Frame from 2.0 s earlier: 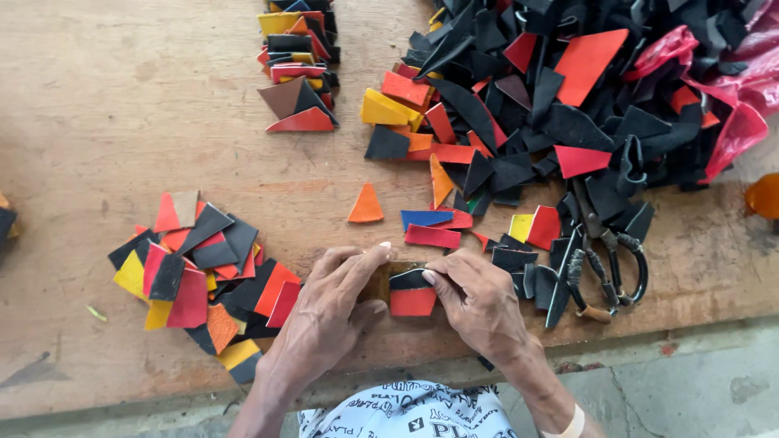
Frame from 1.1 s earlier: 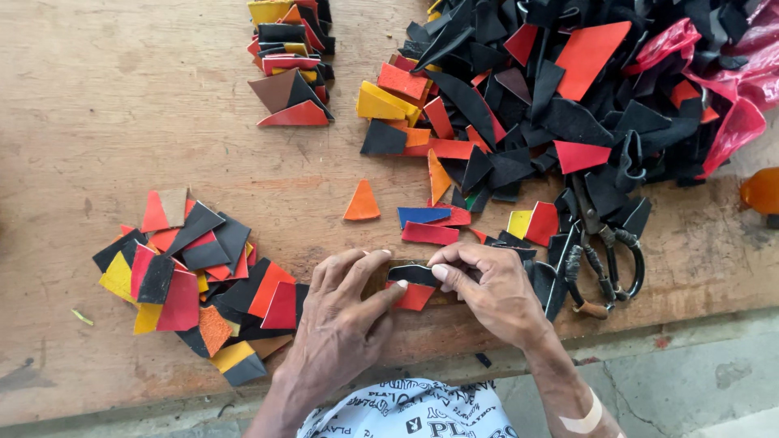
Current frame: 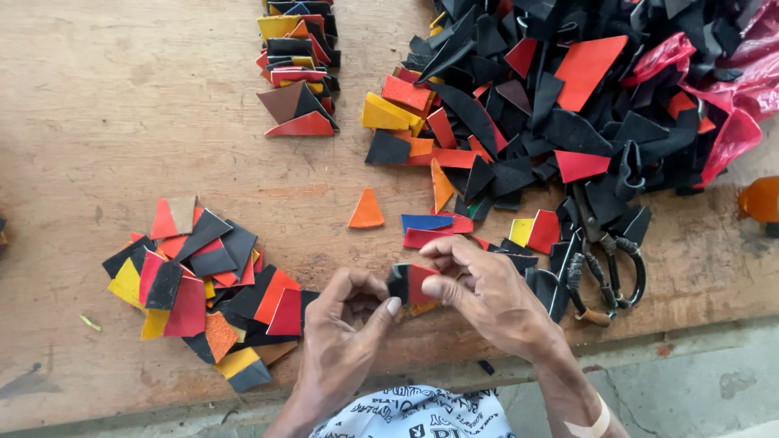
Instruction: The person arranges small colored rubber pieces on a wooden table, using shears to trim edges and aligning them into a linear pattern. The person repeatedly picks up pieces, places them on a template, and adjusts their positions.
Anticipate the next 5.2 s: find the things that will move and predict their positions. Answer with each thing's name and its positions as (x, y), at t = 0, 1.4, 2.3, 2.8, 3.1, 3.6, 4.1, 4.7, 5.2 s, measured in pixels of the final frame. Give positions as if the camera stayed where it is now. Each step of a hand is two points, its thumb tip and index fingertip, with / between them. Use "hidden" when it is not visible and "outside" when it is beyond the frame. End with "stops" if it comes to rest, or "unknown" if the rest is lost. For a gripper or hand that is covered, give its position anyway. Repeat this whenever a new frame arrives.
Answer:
black and orange-red rubber piece: (413, 285) (414, 283) (499, 250) (529, 211) (504, 148) (470, 136) (466, 137) (469, 138) (478, 154)
yellow-brown rectangular template: (416, 305) (391, 273) (419, 277) stops
metal shears: (599, 247) (599, 247) (625, 236) (630, 287) (612, 282) (488, 250) (485, 242) (487, 236) (494, 229)
left hand: (400, 303)/(387, 288) (396, 301)/(394, 270) (488, 256)/(507, 229) (537, 226)/(547, 185) (511, 166)/(516, 115) (476, 154)/(491, 87) (473, 154)/(485, 92) (475, 156)/(487, 90) (481, 173)/(500, 105)
right hand: (427, 283)/(425, 254) (437, 295)/(437, 263) (598, 271)/(625, 241) (604, 319)/(617, 306) (553, 307)/(560, 310) (450, 259)/(469, 249) (450, 255)/(467, 251) (461, 244)/(467, 252) (456, 238)/(471, 244)

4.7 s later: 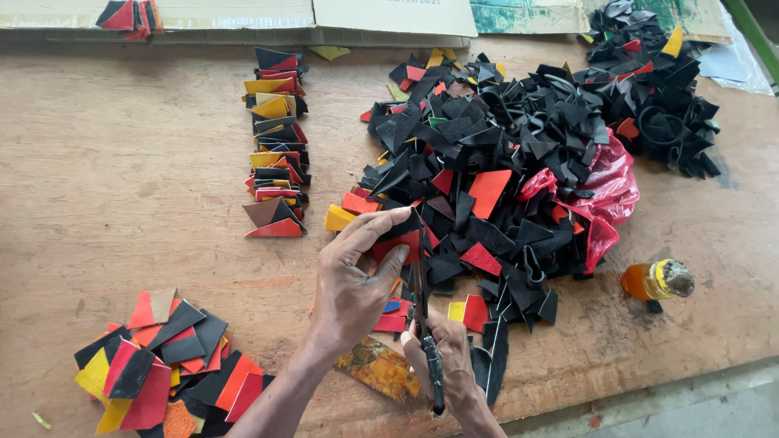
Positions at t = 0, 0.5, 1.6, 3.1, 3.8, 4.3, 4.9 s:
black and orange-red rubber piece: (399, 241) (405, 250) (409, 262) (354, 370) (366, 403) (358, 384) (363, 384)
metal shears: (425, 319) (427, 310) (434, 315) (508, 317) stops
left hand: (405, 253)/(407, 213) (409, 263)/(414, 221) (418, 274)/(421, 233) (345, 349)/(343, 335) (362, 394)/(359, 381) (348, 371)/(347, 369) (328, 370)/(329, 342)
right hand: (407, 331)/(413, 338) (401, 323)/(414, 329) (414, 327)/(424, 342) (364, 371)/(362, 358) (370, 396)/(369, 383) (368, 401)/(366, 357) (367, 414)/(365, 362)

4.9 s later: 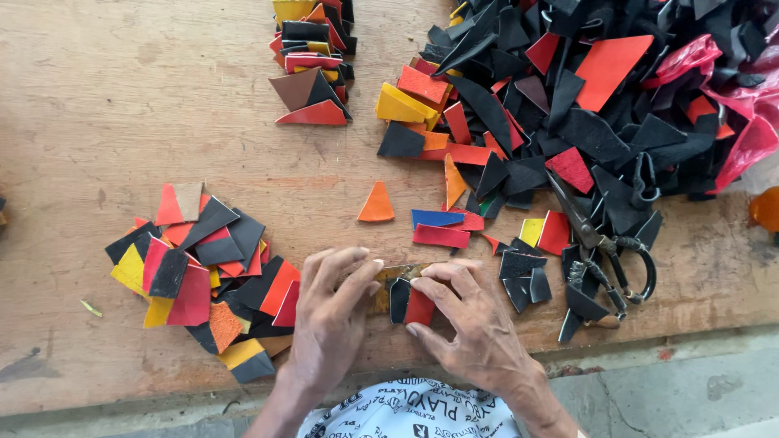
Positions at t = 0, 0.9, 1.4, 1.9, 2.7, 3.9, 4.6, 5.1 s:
black and orange-red rubber piece: (411, 303) (414, 320) (423, 321) (425, 307) (415, 300) stops
yellow-brown rectangular template: (396, 280) (396, 280) (396, 280) (396, 280) (396, 280) (401, 276) (414, 271) (426, 274)
left hand: (374, 286)/(377, 259) (399, 314)/(399, 301) (413, 313)/(418, 297) (403, 287)/(400, 285) (383, 284)/(381, 265) (372, 306)/(378, 254) (381, 310)/(381, 267) (391, 321)/(394, 291)
right hand: (414, 332)/(416, 282) (406, 321)/(424, 301) (424, 317)/(427, 302) (416, 338)/(428, 288) (414, 327)/(422, 276) (420, 334)/(429, 267) (422, 330)/(431, 275) (513, 266)/(514, 246)

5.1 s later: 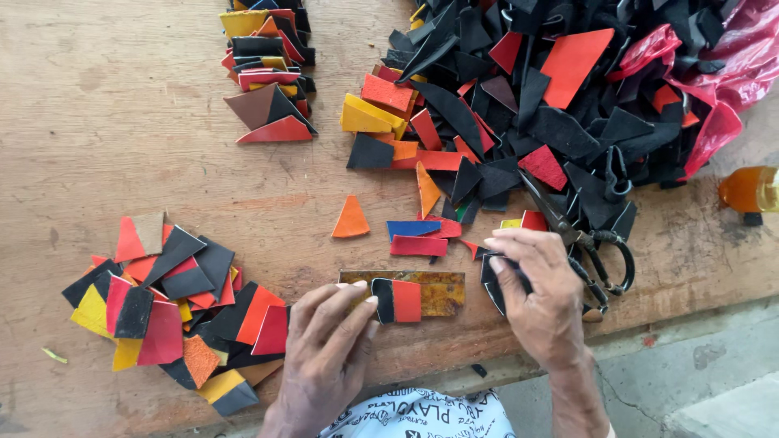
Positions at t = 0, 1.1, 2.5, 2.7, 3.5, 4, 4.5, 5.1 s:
black and orange-red rubber piece: (397, 301) (403, 294) (402, 291) (402, 293) (387, 292) (317, 242) (279, 108) (259, 100)
crimson rubber strip: (419, 246) (394, 265) (387, 264) (395, 263) (389, 267) (400, 229) (275, 142) (267, 128)
left hand: (372, 327)/(372, 298) (411, 351)/(403, 297) (410, 348)/(403, 297) (408, 349)/(401, 298) (385, 308)/(363, 303) (307, 256)/(304, 208) (259, 113)/(263, 91) (229, 182)/(225, 149)
right hand: (491, 261)/(491, 242) (407, 260)/(407, 248) (385, 260)/(380, 243) (456, 230)/(450, 218) (396, 276)/(402, 258) (417, 242)/(404, 217) (296, 151)/(286, 134) (285, 225)/(282, 205)

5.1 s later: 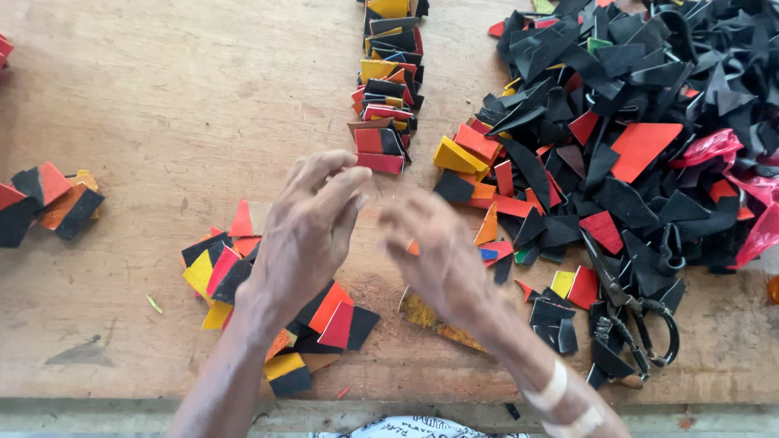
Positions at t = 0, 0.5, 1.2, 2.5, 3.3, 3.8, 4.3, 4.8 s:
yellow-brown rectangular template: (432, 319) (432, 319) (468, 318) (496, 323) (487, 326) (489, 322) (470, 317) (461, 313)
crimson and black rubber piece: (348, 326) (354, 331) (461, 325) (480, 308) (479, 319) (480, 324) (467, 334) (475, 323)
left hand: (357, 203)/(366, 177) (351, 258)/(354, 236) (425, 333)/(429, 284) (453, 294)/(460, 277) (454, 312)/(457, 285) (455, 318)/(458, 292) (453, 336)/(462, 305) (424, 343)/(440, 282)
right hand: (382, 247)/(385, 229) (373, 332)/(377, 314) (495, 344)/(504, 296) (481, 359)/(513, 291) (476, 352)/(495, 297) (475, 358)/(493, 304) (467, 365)/(496, 313) (454, 358)/(469, 302)

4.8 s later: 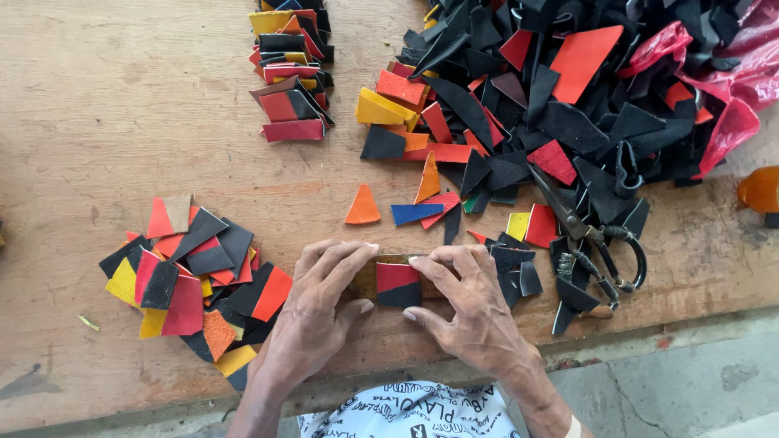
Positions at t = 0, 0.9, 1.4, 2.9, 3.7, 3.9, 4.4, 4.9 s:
crimson and black rubber piece: (398, 285) (398, 285) (398, 285) (398, 285) (398, 285) (411, 284) (333, 229) (296, 139)
blue rubber piece: (415, 213) (415, 214) (426, 214) (413, 259) (413, 254) (414, 257) (427, 221) (323, 177)
left hand: (369, 310)/(375, 245) (364, 311)/(368, 248) (364, 310)/(368, 247) (364, 304)/(370, 262) (406, 305)/(374, 286) (421, 307)/(385, 272) (335, 246)/(343, 214) (304, 148)/(321, 107)
right hand: (405, 319)/(413, 260) (432, 224)/(434, 203) (448, 230)/(443, 218) (427, 250)/(421, 229) (432, 243)/(433, 232) (425, 268)/(429, 247) (442, 231)/(443, 219) (334, 188)/(340, 161)

